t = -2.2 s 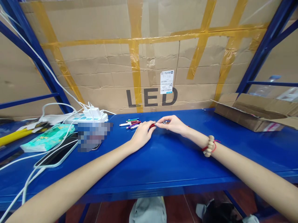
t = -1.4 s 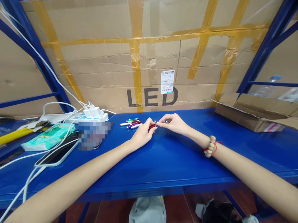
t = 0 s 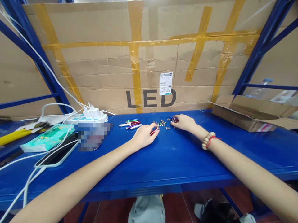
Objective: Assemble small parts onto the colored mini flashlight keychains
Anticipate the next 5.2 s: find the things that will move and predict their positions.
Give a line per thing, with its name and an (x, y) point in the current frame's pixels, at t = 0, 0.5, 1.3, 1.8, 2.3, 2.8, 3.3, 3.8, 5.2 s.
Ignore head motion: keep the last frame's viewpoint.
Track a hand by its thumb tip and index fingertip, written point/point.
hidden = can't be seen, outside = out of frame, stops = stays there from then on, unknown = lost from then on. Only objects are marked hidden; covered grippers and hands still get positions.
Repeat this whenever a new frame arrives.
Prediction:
red mini flashlight: (153, 132) (153, 132) (153, 132) (153, 126) (150, 125) (146, 123) (145, 122) (145, 122) (153, 124)
end cap with red carabiner: hidden hidden hidden (170, 119) (170, 116) (157, 121) (153, 124) (153, 124) (155, 120)
left hand: (158, 130)/(158, 129) (157, 130)/(158, 129) (158, 130)/(158, 129) (156, 127)/(156, 126) (154, 125)/(154, 128) (152, 120)/(150, 125) (151, 120)/(148, 123) (150, 122)/(147, 123) (156, 125)/(155, 128)
right hand: (172, 122)/(173, 119) (171, 123)/(171, 118) (172, 122)/(171, 121) (171, 119)/(171, 119) (169, 112)/(171, 116) (157, 117)/(157, 118) (155, 122)/(153, 122) (155, 127)/(151, 122) (158, 121)/(156, 123)

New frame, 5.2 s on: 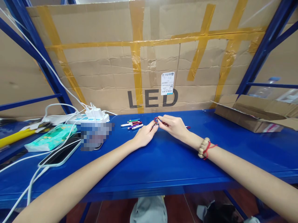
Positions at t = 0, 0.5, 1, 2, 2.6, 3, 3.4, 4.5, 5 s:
red mini flashlight: (155, 124) (154, 122) (151, 121) (148, 128) (139, 129) (131, 130) stops
left hand: (158, 125)/(157, 128) (155, 121)/(154, 128) (152, 120)/(153, 123) (145, 127)/(148, 128) (137, 127)/(144, 125) (154, 129)/(156, 131) (155, 132)/(159, 135) (143, 127)/(139, 122) (148, 129)/(150, 129)
right hand: (159, 121)/(158, 123) (159, 121)/(157, 122) (159, 121)/(157, 123) (162, 121)/(164, 125) (171, 117)/(168, 117) (173, 120)/(171, 119) (174, 123)/(174, 120) (175, 116)/(173, 114) (175, 116)/(172, 114)

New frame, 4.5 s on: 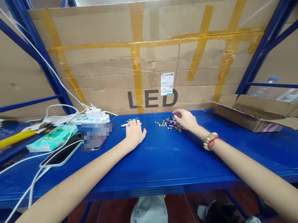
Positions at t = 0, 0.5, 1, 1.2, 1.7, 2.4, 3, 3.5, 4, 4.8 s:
silver mini flashlight: hidden hidden hidden (139, 125) (141, 123) (154, 128) (156, 134) (155, 132) (153, 127) hidden
left hand: (143, 127)/(139, 123) (148, 129)/(150, 129) (145, 127)/(147, 126) (137, 123)/(141, 120) (139, 122)/(140, 123) (154, 132)/(154, 130) (161, 134)/(158, 138) (158, 131)/(155, 133) (154, 127)/(154, 127) (152, 127)/(149, 127)
right hand: (175, 116)/(173, 114) (174, 116)/(172, 114) (174, 116)/(171, 114) (174, 116)/(172, 113) (171, 118)/(168, 116) (162, 127)/(159, 126) (161, 127)/(162, 128) (162, 127)/(163, 127) (157, 124)/(154, 124) (156, 126)/(155, 124)

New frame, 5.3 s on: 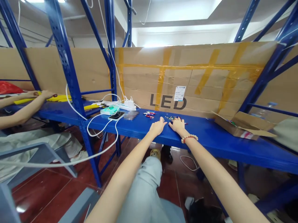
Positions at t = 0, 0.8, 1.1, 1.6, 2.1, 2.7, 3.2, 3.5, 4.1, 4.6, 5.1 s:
right hand: (169, 123)/(170, 124) (172, 125)/(174, 125) (173, 126)/(175, 126) (166, 127)/(166, 127) (164, 122)/(164, 122) (164, 123)/(163, 122) (169, 121)/(168, 121) (177, 125)/(178, 123) (174, 125)/(175, 124) (169, 123)/(168, 123) (167, 122)/(166, 122)

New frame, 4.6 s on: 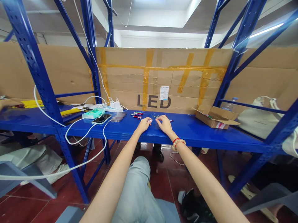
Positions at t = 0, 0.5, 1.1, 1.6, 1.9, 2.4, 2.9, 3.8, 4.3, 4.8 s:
end cap with keychain carabiner: hidden hidden hidden hidden hidden hidden hidden (160, 114) (162, 107) (155, 109)
right hand: (156, 120)/(156, 121) (154, 119)/(153, 120) (152, 121)/(152, 121) (151, 122)/(151, 122) (151, 124)/(150, 121) (152, 125)/(150, 125) (151, 125)/(149, 125) (160, 113)/(159, 114) (159, 107)/(158, 108) (154, 108)/(154, 109)

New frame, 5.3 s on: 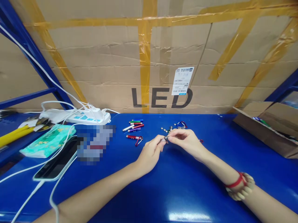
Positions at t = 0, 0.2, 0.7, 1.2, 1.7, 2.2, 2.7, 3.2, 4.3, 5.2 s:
silver mini flashlight: (164, 139) (165, 142) (167, 148) (170, 159) (168, 156) (168, 154) (163, 148) (165, 155) (165, 155) (162, 145)
end cap with keychain carabiner: (168, 139) (169, 142) (172, 148) (175, 159) (173, 156) (173, 153) (170, 147) (172, 155) (171, 155) (169, 145)
left hand: (164, 141)/(166, 147) (164, 143)/(166, 148) (168, 149)/(171, 152) (168, 159)/(171, 162) (168, 157)/(172, 160) (169, 155)/(174, 154) (165, 149)/(168, 148) (166, 157)/(165, 157) (166, 157)/(165, 158) (165, 145)/(167, 145)
right hand: (167, 138)/(166, 138) (168, 140)/(167, 142) (171, 148)/(171, 148) (173, 160)/(174, 158) (173, 161)/(176, 160) (171, 154)/(176, 159) (170, 148)/(170, 146) (170, 155)/(172, 154) (170, 155)/(174, 158) (170, 148)/(171, 149)

